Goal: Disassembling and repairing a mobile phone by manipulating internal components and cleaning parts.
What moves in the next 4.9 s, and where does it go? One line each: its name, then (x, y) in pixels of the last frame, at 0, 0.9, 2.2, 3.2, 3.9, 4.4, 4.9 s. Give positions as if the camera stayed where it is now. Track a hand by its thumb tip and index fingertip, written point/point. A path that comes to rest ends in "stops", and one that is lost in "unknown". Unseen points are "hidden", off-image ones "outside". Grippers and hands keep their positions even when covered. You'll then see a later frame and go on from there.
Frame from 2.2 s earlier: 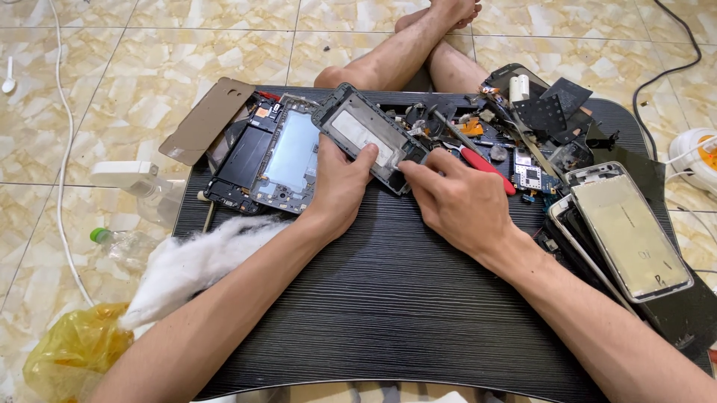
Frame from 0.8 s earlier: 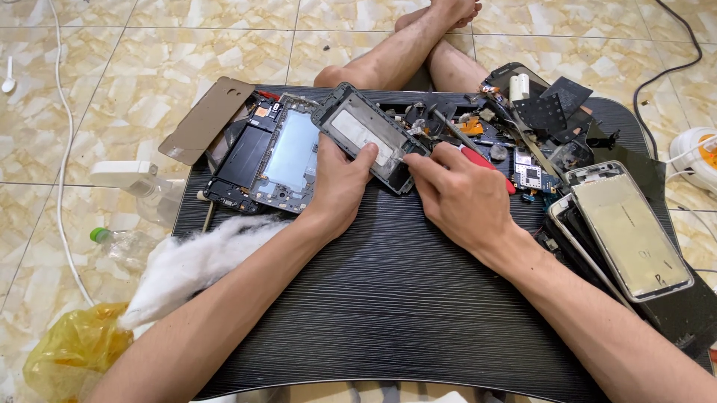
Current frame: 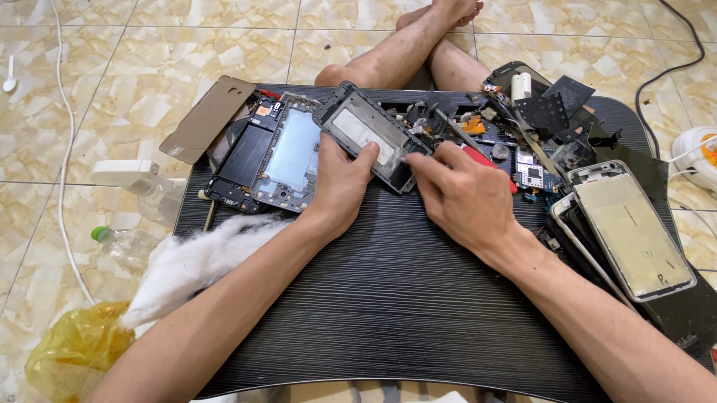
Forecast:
dark gray phone frame with silver plate: (370, 135) (369, 134) (369, 134) (381, 142) (383, 144) (377, 138) (374, 137)
curved metal tweezers with cotton tip: (402, 158) (398, 163) (404, 148) (412, 140) (407, 140) (411, 160) (413, 159)
left hand: (373, 139)/(346, 120) (373, 137)/(346, 119) (381, 139)/(354, 118) (396, 142)/(320, 75) (390, 135)/(389, 135) (365, 129)/(363, 123) (379, 148)/(354, 100)
right hand: (416, 164)/(406, 164) (412, 168)/(402, 168) (423, 156)/(408, 147) (429, 151)/(413, 137) (426, 154)/(409, 139) (427, 168)/(418, 165) (432, 165)/(421, 162)

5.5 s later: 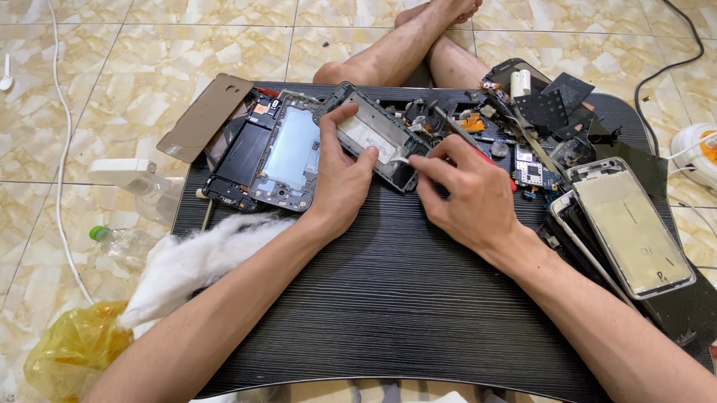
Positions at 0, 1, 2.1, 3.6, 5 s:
left hand: (374, 148)/(356, 105) (377, 158)/(311, 94) (368, 130)/(353, 108) (371, 139)/(348, 110) (371, 138)/(349, 112)

